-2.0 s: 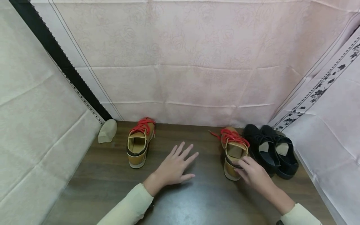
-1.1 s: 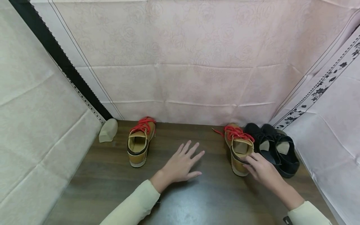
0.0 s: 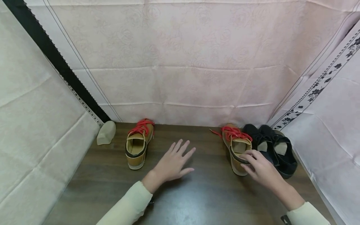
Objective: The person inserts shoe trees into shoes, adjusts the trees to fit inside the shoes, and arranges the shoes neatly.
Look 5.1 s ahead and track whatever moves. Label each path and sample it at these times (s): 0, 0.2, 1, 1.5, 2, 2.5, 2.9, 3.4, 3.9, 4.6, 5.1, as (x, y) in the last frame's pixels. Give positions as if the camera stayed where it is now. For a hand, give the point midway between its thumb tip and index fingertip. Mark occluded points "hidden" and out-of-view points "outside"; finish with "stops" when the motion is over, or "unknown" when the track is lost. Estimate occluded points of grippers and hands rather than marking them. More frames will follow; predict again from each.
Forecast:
left hand: (193, 158) (190, 157) (176, 155) (163, 154) (152, 155) (143, 157) (138, 157) (135, 158) (136, 157) (139, 157) (144, 157)
right hand: (239, 160) (236, 158) (217, 157) (207, 157) (200, 157) (193, 157) (188, 159) (184, 159) (181, 160) (181, 161) unknown

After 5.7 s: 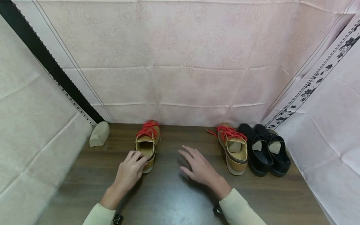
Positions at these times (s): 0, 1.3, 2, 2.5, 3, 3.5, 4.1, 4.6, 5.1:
tan shoe with red laces: (147, 146) (164, 147) (173, 147) (180, 149) (187, 149) (190, 149) (195, 150) stops
left hand: (148, 160) (165, 163) (174, 162) (182, 164) (189, 164) (194, 166) (200, 166) stops
right hand: (178, 159) (191, 156) (196, 153) (199, 154) (203, 151) (206, 146) (205, 146) (201, 145) (200, 146)

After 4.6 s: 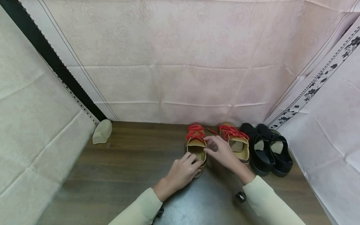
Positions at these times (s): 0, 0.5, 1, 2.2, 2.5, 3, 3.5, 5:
left hand: (201, 166) (199, 165) (194, 161) (157, 145) (147, 145) (127, 138) (112, 133) (101, 134)

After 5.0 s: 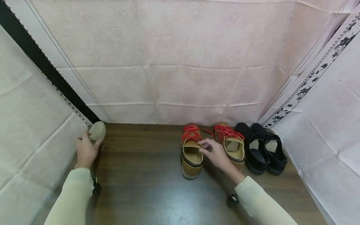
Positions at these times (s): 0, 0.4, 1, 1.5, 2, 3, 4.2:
beige shoe tree: (97, 132) (97, 133) (99, 133) (103, 131) (112, 130) (126, 133) (150, 142)
left hand: (94, 137) (93, 137) (93, 137) (97, 136) (106, 136) (119, 138) (142, 144)

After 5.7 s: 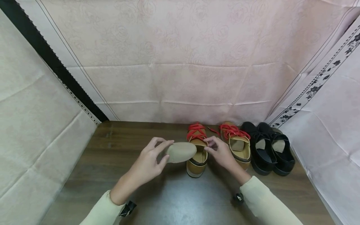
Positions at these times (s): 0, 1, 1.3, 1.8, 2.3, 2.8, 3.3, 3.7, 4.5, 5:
beige shoe tree: (181, 152) (189, 154) (191, 153) (196, 153) (198, 153) (198, 154) (197, 154) (198, 154) stops
left hand: (171, 148) (182, 147) (184, 147) (193, 148) (196, 149) (199, 151) (198, 150) (200, 151) stops

